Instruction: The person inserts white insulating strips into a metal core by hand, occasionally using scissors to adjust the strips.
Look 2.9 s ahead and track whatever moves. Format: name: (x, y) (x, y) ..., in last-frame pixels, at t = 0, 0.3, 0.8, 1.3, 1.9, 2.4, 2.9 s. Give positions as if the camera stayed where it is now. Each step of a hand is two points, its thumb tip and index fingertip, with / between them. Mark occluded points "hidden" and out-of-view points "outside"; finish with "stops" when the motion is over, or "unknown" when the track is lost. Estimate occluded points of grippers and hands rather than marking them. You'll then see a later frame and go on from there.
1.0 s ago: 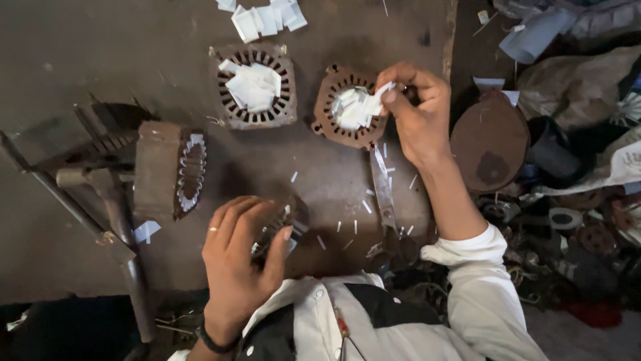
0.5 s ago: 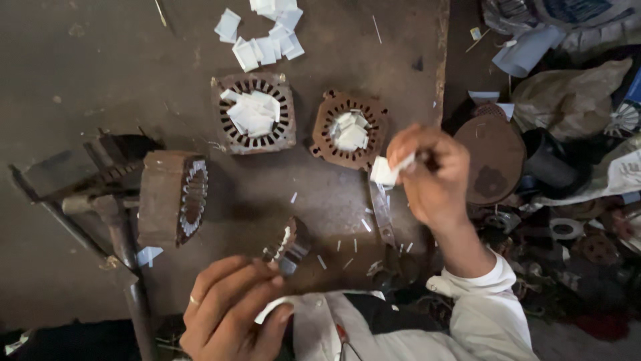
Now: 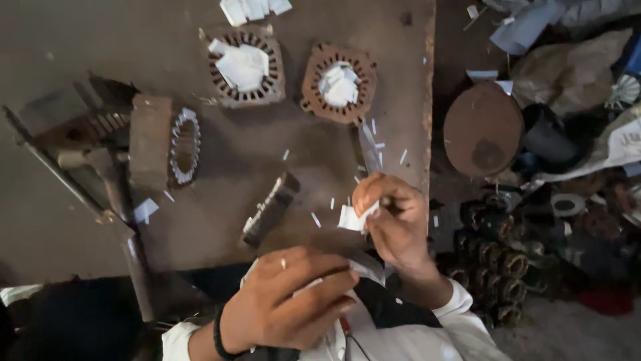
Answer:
bunch of white insulating strips: (356, 217) (337, 212) (310, 205) (317, 208) stops
left hand: (347, 293)/(347, 271) (330, 263)/(330, 248) (314, 230)/(306, 208) (315, 222)/(310, 206) (326, 223)/(319, 210) (321, 218)/(316, 207) (320, 216)/(316, 209)
right hand: (369, 210)/(367, 205) (344, 204)/(342, 195) (313, 203)/(317, 191) (343, 215)/(346, 202) (346, 179)/(350, 167) unknown

